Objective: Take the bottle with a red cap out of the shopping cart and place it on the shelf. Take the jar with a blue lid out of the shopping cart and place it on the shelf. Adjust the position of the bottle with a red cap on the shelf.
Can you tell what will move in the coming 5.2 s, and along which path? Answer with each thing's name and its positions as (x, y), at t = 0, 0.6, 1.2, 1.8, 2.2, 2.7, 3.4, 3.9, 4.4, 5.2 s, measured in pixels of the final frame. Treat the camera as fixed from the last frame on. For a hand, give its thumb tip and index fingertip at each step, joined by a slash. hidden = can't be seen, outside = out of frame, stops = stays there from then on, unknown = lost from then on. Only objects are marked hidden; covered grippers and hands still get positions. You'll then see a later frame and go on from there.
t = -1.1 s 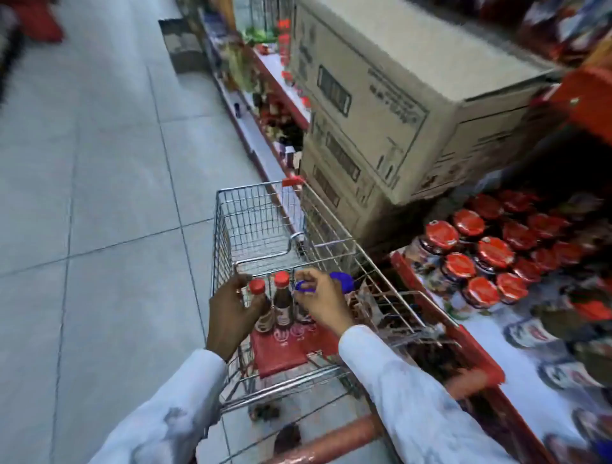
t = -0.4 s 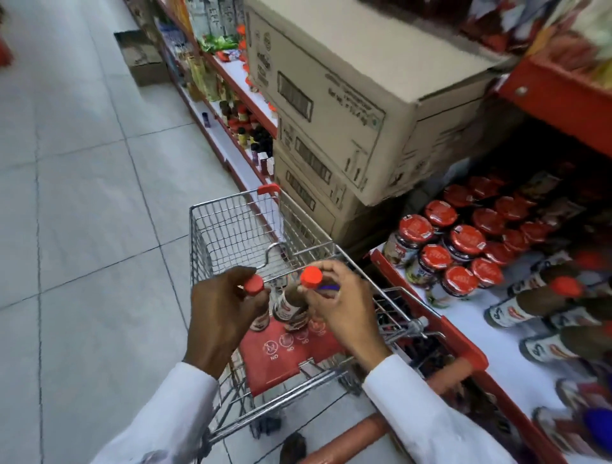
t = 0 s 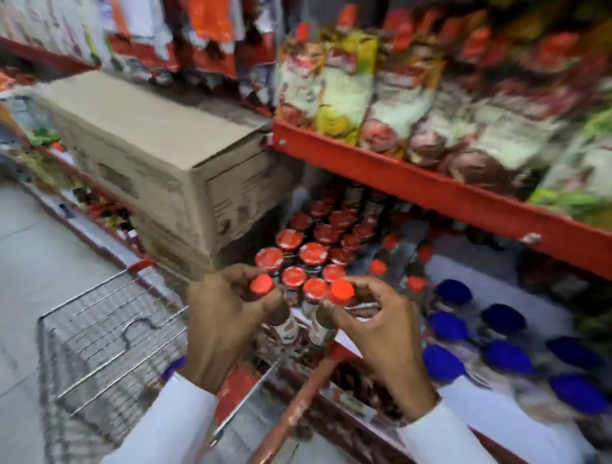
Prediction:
small sauce bottle with red cap: (275, 312) (362, 309) stops
small sauce bottle with red cap: (328, 315) (399, 322) (392, 319) stops
dark jar with blue lid: (184, 376) (184, 376) (184, 376) (184, 376) (184, 380) (180, 357) (440, 361) (520, 404) (523, 408) (509, 401)
orange-labelled jar with blue lid: (174, 371) (174, 371) (174, 371) (174, 371) (206, 353) (214, 341) (578, 431) (607, 443) (588, 439) (556, 427)
left hand: (282, 295)/(273, 279) (384, 293)/(375, 290) (350, 278)/(334, 273) (184, 384)/(175, 388) (201, 383)/(180, 383) (193, 365)/(174, 351) (466, 397)/(440, 347) (554, 429)/(525, 401) (540, 429)/(525, 380) (367, 294)/(361, 275)
right hand: (328, 308)/(337, 286) (404, 311)/(411, 303) (388, 316)/(407, 291) (234, 354)/(233, 334) (212, 370)/(214, 338) (215, 362)/(217, 327) (546, 449)/(545, 389) (571, 440)/(587, 426) (567, 447)/(606, 425) (402, 310)/(409, 294)

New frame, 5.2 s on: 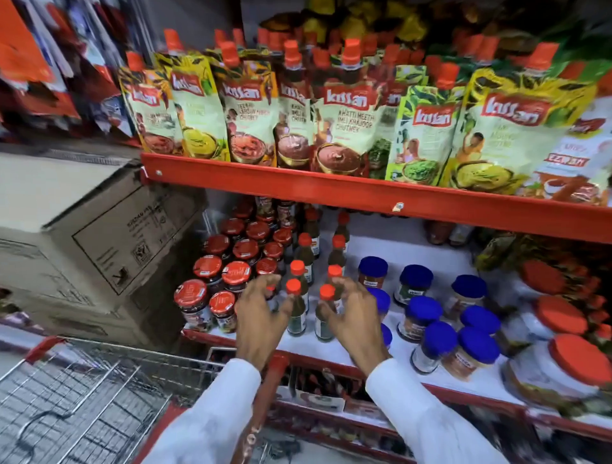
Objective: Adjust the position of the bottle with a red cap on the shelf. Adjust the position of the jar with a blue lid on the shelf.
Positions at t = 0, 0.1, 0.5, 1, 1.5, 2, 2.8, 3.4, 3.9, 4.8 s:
left hand: (289, 297)/(281, 281) (297, 294)/(287, 278) (295, 303)/(297, 284) (303, 308)/(294, 280) (294, 311)/(294, 297) (294, 311)/(296, 296) (289, 305)/(300, 279) (435, 356)/(438, 338) (431, 358)/(438, 333) (422, 345)/(436, 323)
right hand: (324, 301)/(327, 284) (322, 301)/(326, 287) (328, 309)/(326, 291) (317, 308)/(330, 292) (323, 314)/(325, 300) (324, 316)/(324, 302) (348, 328)/(352, 302) (475, 350)/(466, 341) (455, 349)/(443, 332) (470, 365)/(470, 346)

